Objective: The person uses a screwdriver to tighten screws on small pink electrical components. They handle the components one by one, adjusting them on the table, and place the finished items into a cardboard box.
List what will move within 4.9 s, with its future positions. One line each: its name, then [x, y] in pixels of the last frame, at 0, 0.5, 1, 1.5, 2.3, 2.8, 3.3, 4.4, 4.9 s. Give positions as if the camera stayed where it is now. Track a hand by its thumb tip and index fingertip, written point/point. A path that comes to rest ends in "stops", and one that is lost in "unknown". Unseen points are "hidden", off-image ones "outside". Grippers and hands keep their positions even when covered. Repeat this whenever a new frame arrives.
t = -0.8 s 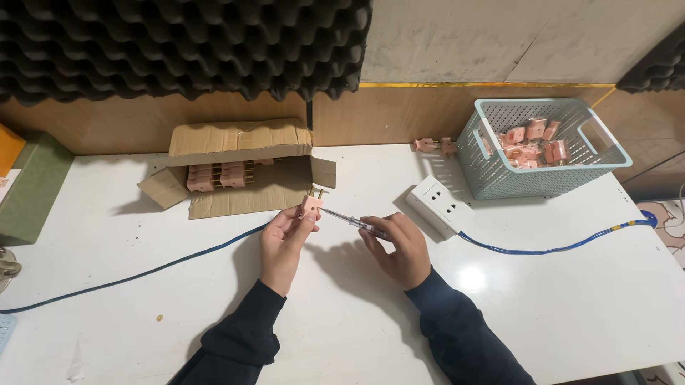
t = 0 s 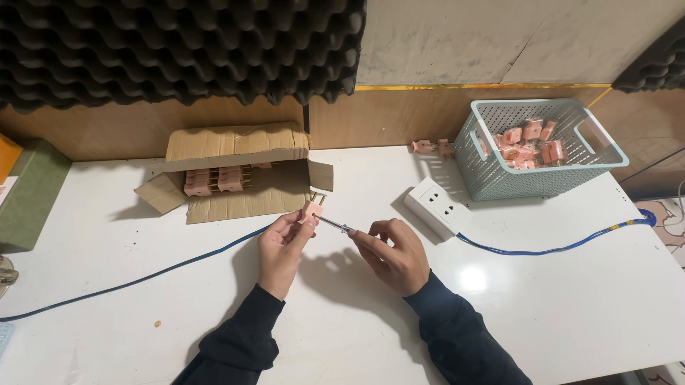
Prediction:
pink two-pin plug: [311, 211] [311, 211] [311, 212] [311, 217] [320, 227] [320, 228] [323, 230] [319, 231] [305, 216]
left hand: [314, 221]/[309, 213] [314, 222]/[309, 212] [313, 223]/[308, 214] [311, 229]/[304, 222] [319, 230]/[314, 233] [315, 229]/[312, 236] [318, 230]/[316, 238] [316, 235]/[312, 241] [304, 226]/[294, 227]

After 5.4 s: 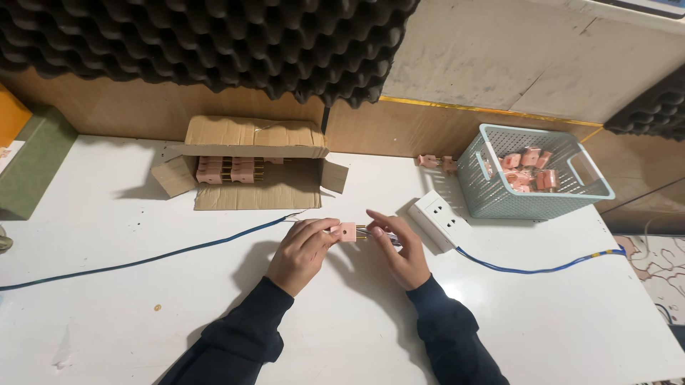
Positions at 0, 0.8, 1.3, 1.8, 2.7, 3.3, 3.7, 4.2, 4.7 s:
pink two-pin plug: [347, 232] [303, 215] [303, 215] [303, 215] [303, 215] [303, 215] hidden hidden hidden
pink two-pin plug: hidden [288, 181] [278, 176] [285, 191] [286, 194] [285, 173] [276, 167] [271, 162] [273, 162]
left hand: [341, 234]/[335, 239] [306, 219]/[293, 205] [302, 219]/[290, 201] [285, 202]/[285, 192] [279, 202]/[274, 183] [299, 217]/[286, 203] [303, 222]/[289, 214] [300, 228]/[290, 219] [299, 229]/[289, 217]
right hand: [373, 231]/[368, 210] [288, 185]/[297, 172] [286, 179]/[283, 172] [288, 197]/[290, 180] [292, 195]/[295, 181] [292, 176]/[295, 164] [283, 168]/[284, 159] [271, 163]/[277, 159] [276, 163]/[283, 156]

